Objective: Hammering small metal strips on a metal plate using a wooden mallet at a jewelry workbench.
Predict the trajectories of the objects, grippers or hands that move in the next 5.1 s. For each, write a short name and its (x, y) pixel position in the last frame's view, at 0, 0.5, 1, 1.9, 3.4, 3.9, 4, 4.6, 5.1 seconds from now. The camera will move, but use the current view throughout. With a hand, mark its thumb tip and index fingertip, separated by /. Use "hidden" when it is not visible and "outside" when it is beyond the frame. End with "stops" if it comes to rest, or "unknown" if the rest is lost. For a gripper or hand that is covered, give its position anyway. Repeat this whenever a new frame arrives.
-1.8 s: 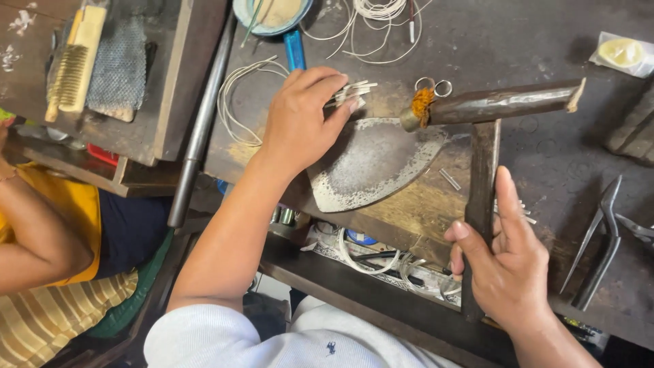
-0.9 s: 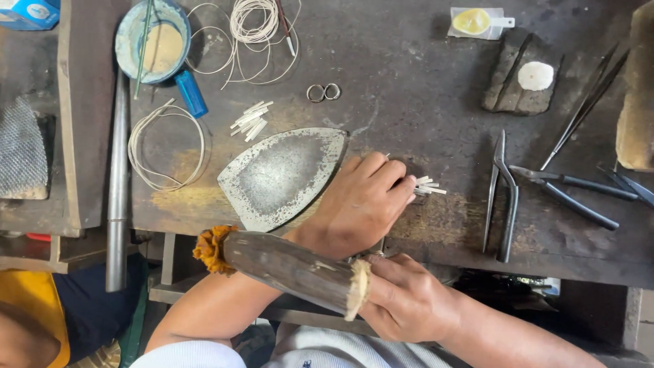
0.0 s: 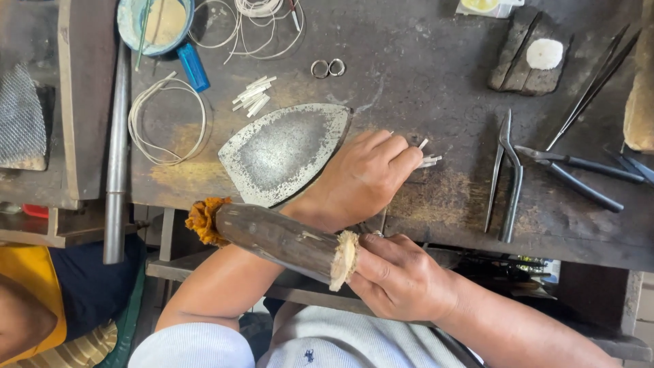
wooden mallet with orange cloth: (286, 245) (301, 256) (332, 197) (339, 164) (317, 177) (315, 164) (317, 164) (356, 141) (340, 156)
small silver metal strip: hidden (366, 151) (310, 163) (214, 183) (214, 183) (214, 183) (214, 183) (254, 208) (239, 173)
left hand: (406, 154)/(403, 171) (356, 156)/(354, 157) (241, 176)/(244, 182) (217, 177)/(228, 172) (198, 168)/(205, 165) (208, 175)/(217, 171) (224, 182)/(225, 180) (264, 205)/(252, 214) (242, 183)/(245, 177)
right hand: (350, 269)/(343, 249) (362, 271)/(356, 270) (351, 246)/(363, 216) (366, 237)/(368, 200) (346, 239)/(340, 203) (346, 232)/(342, 191) (345, 233)/(343, 196) (369, 221)/(381, 179) (363, 228)/(368, 190)

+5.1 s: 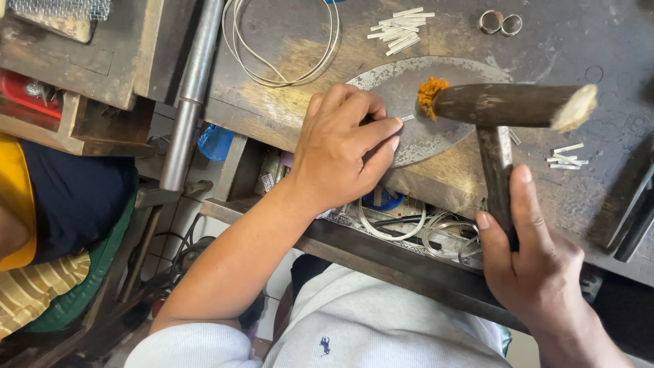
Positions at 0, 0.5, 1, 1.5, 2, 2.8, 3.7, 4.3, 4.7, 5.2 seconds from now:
wooden mallet with orange cloth: (493, 132) (457, 127) (456, 130) (475, 137) (447, 139) (541, 113) (493, 117) (477, 134) (466, 143) (449, 152)
left hand: (394, 133)/(398, 127) (364, 106)/(373, 104) (359, 105)/(368, 102) (357, 103)/(366, 99) (358, 101)/(364, 98) (378, 131)/(381, 128) (396, 133)/(391, 124) (368, 109)/(368, 114) stops
right hand: (488, 217)/(529, 178) (466, 214)/(492, 166) (468, 215)/(493, 168) (473, 218)/(511, 181) (456, 221)/(480, 176) (502, 203)/(560, 151) (481, 206)/(524, 162) (472, 217)/(512, 179) (470, 221)/(504, 185) (458, 226)/(482, 184)

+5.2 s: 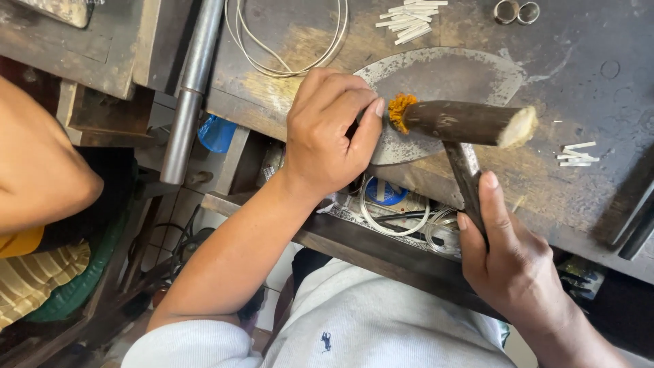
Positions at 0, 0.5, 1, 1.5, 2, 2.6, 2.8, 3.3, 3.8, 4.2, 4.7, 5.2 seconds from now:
wooden mallet with orange cloth: (459, 147) (584, 104) (571, 100) (518, 118) (487, 138) (457, 127) (519, 118) (524, 112) (493, 118) (465, 116) (481, 131) (463, 141)
left hand: (376, 98)/(377, 106) (420, 158)/(411, 126) (414, 114)/(411, 112) (389, 98)/(394, 97) (372, 97)/(381, 94) (384, 117)/(382, 127) (403, 130)/(399, 135) (426, 148)/(415, 124) (414, 127)/(403, 113) (396, 111)/(389, 112) (386, 105)/(383, 114) (387, 102)/(384, 110)
right hand: (465, 223)/(492, 181) (524, 201)/(600, 149) (524, 202)/(592, 144) (505, 211)/(550, 166) (487, 220)/(524, 182) (467, 211)/(494, 165) (495, 208)/(544, 167) (500, 203)/(553, 160) (487, 207)/(527, 164) (469, 205)/(499, 156) (478, 217)/(518, 176) (468, 222)/(496, 177)

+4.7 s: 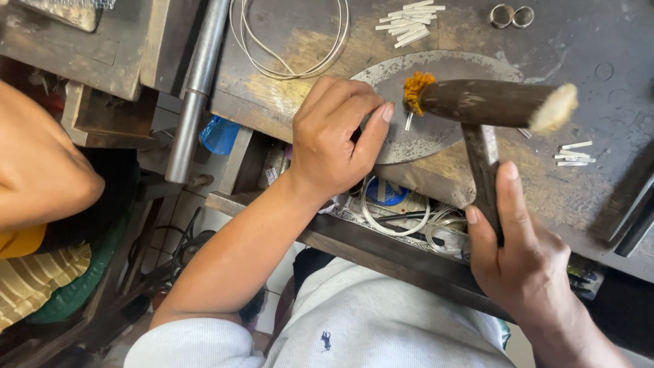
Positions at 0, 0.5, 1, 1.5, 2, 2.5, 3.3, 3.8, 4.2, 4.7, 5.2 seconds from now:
wooden mallet with orange cloth: (478, 131) (461, 141) (509, 134) (580, 97) (568, 102) (541, 98) (576, 103) (497, 131) (504, 130) (490, 124) (502, 97)
small silver metal strip: (409, 121) (409, 121) (409, 121) (409, 121) (424, 149) (493, 195) (433, 104) (422, 110) (422, 111) (425, 112) (466, 165)
left hand: (386, 105)/(382, 114) (386, 102)/(384, 110) (382, 110)/(389, 102) (404, 160)/(378, 172) (414, 147)/(408, 151) (490, 216)/(484, 201) (410, 113)/(407, 125) (408, 109)/(391, 130) (404, 109)/(393, 129) (410, 112)/(398, 128) (462, 168)/(448, 179)
right hand: (477, 215)/(515, 174) (466, 221)/(493, 176) (492, 219)/(542, 177) (532, 195)/(597, 135) (526, 198)/(589, 136) (492, 217)/(564, 134) (514, 205)/(595, 146) (507, 210)/(537, 169) (510, 213)/(547, 171) (506, 206)/(533, 162) (465, 182)/(540, 149)

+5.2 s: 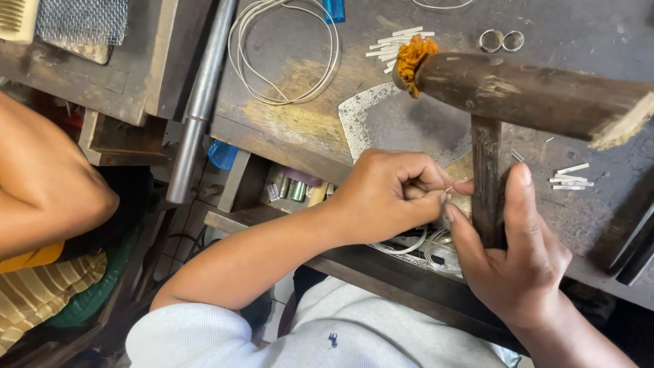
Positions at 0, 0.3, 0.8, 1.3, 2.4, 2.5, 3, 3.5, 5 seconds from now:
wooden mallet with orange cloth: (487, 123) (507, 134) (597, 94) (537, 93) (472, 149) (477, 149) (503, 132) (460, 149) (552, 118)
small silver metal strip: (449, 191) (456, 197) (459, 207) (411, 129) (403, 133) (403, 132) (407, 139) (395, 147) (404, 134)
left hand: (443, 194)/(428, 205) (446, 196)/(449, 208) (448, 211)/(443, 218) (393, 134)/(391, 140) (386, 132)/(378, 148) (386, 131)/(375, 149) (389, 139)/(382, 143) (366, 109)/(369, 117) (397, 130)/(401, 122)
right hand: (454, 205)/(524, 175) (471, 198)/(536, 180) (477, 203)/(596, 158) (492, 197)/(564, 147) (485, 226)/(509, 189) (485, 227)/(513, 191) (498, 216)/(539, 182) (477, 227)/(495, 187) (521, 210)/(578, 166)

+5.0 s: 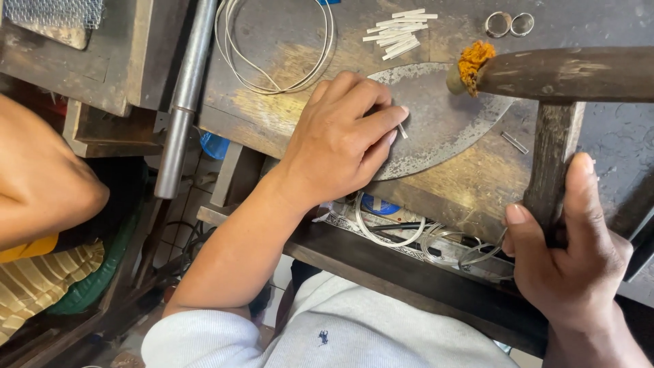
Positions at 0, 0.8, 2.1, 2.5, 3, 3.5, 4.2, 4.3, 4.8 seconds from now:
wooden mallet with orange cloth: (560, 110) (498, 137) (544, 110) (493, 155) (466, 150) (459, 154) (445, 161) (442, 156) (502, 147)
small silver metal strip: (402, 129) (386, 127) (400, 135) (390, 138) stops
left hand: (394, 124)/(399, 115) (354, 84)/(351, 95) (392, 136)/(391, 133) (368, 123)/(372, 119) (349, 111)/(354, 112) (346, 114)/(350, 112) (342, 111)/(348, 109) (342, 110)/(348, 108) (359, 136)/(363, 133)
right hand: (522, 207)/(585, 163) (488, 220)/(532, 187) (512, 210)/(574, 169) (489, 241)/(525, 206) (473, 234)/(498, 195) (465, 236)/(491, 199) (454, 235)/(471, 202) (455, 237)/(474, 198) (484, 234)/(534, 198)

